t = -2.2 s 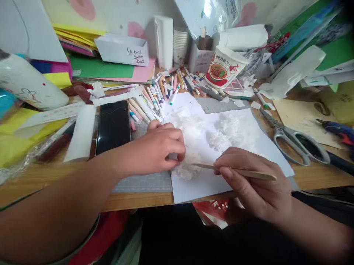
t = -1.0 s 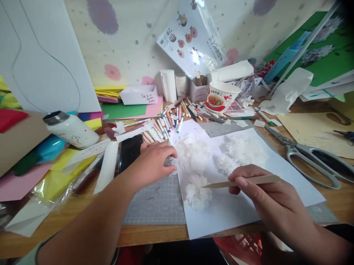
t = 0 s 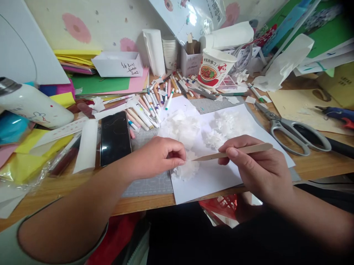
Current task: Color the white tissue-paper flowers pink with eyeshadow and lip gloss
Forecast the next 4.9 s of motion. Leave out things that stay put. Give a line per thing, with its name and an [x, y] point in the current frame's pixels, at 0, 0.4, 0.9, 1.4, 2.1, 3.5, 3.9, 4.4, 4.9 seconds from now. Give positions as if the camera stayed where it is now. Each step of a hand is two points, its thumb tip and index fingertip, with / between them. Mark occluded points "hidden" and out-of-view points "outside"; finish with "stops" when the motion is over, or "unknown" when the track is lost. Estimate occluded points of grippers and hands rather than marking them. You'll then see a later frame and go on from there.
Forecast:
wooden craft stick: [232, 152] [220, 181] [220, 158] [253, 155] [254, 166] [220, 201] [214, 225] [216, 180] [218, 178]
left hand: [183, 162]/[183, 167] [184, 160]/[183, 164] [175, 150]/[180, 153] [177, 150]/[180, 155] [183, 143]/[183, 145] [178, 154]/[178, 156] [176, 152]/[179, 155] [178, 158]/[180, 156] [174, 165]/[179, 159]
right hand: [227, 151]/[223, 161] [210, 180]/[201, 182] [211, 156]/[208, 165] [237, 156]/[231, 165] [243, 167]/[237, 171] [203, 190]/[196, 197] [194, 204]/[191, 205] [207, 182]/[202, 182] [212, 181]/[209, 182]

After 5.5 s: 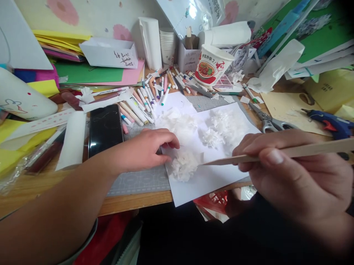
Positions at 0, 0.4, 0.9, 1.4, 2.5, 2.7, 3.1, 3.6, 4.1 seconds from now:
wooden craft stick: [224, 184] [230, 191] [246, 201] [251, 189] [215, 179] [213, 186] [267, 218] [280, 170] [264, 170]
left hand: [170, 158]/[176, 152] [178, 160]/[178, 166] [178, 168]/[180, 173] [177, 176]/[176, 178] [175, 160]/[175, 162] [176, 163]/[183, 156] [177, 172]/[182, 161] [173, 170]/[178, 173] [175, 169]/[176, 172]

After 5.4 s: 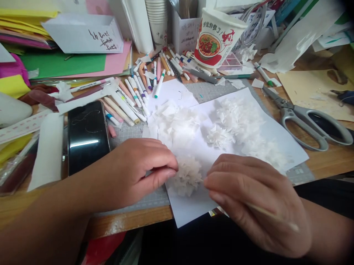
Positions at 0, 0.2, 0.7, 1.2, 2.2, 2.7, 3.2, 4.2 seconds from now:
wooden craft stick: [252, 205] [247, 223] [315, 223] [251, 151] [253, 167] [223, 179] [280, 156] hidden
left hand: [172, 169]/[172, 179] [176, 165]/[170, 174] [174, 150]/[169, 164] [172, 151]/[167, 162] [172, 154]/[171, 160] [172, 155]/[170, 163] [171, 154]/[171, 161] [134, 130]/[131, 135]
right hand: [216, 197]/[212, 202] [214, 202]/[212, 213] [246, 202]/[242, 210] [228, 148]/[227, 168] [217, 167]/[216, 180] [199, 178]/[200, 188] [242, 158]/[234, 168] unknown

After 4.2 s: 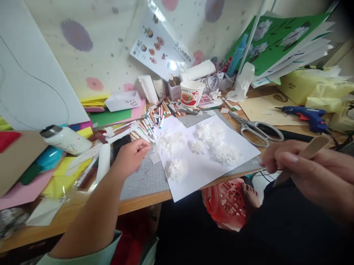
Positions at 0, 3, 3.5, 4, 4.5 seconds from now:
wooden craft stick: [303, 156] hidden hidden [294, 167] [277, 149]
instant noodle paper cup: [191, 93] [191, 93] [187, 94] [169, 94] [155, 103]
left hand: [149, 147]/[147, 150] [184, 91]/[182, 87] [184, 99]/[183, 96] [166, 99]/[165, 94] [156, 110]/[155, 105]

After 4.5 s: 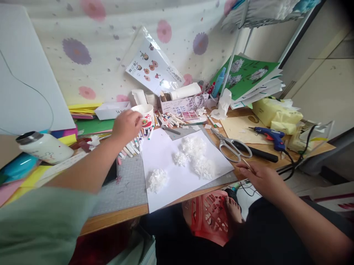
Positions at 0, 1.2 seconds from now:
wooden craft stick: [247, 165] [239, 136]
instant noodle paper cup: [144, 118] [137, 121]
white paper sheet: [184, 166] [192, 186]
white tissue-paper flower: [158, 180] [192, 216]
left hand: [144, 124]/[144, 119] [166, 155]/[167, 149]
right hand: [240, 167]/[234, 166] [228, 142]/[228, 139]

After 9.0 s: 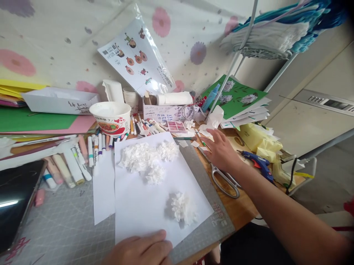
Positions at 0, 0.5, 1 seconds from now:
right hand: [204, 150]/[198, 142] [179, 162]/[179, 146] [212, 160]/[208, 153]

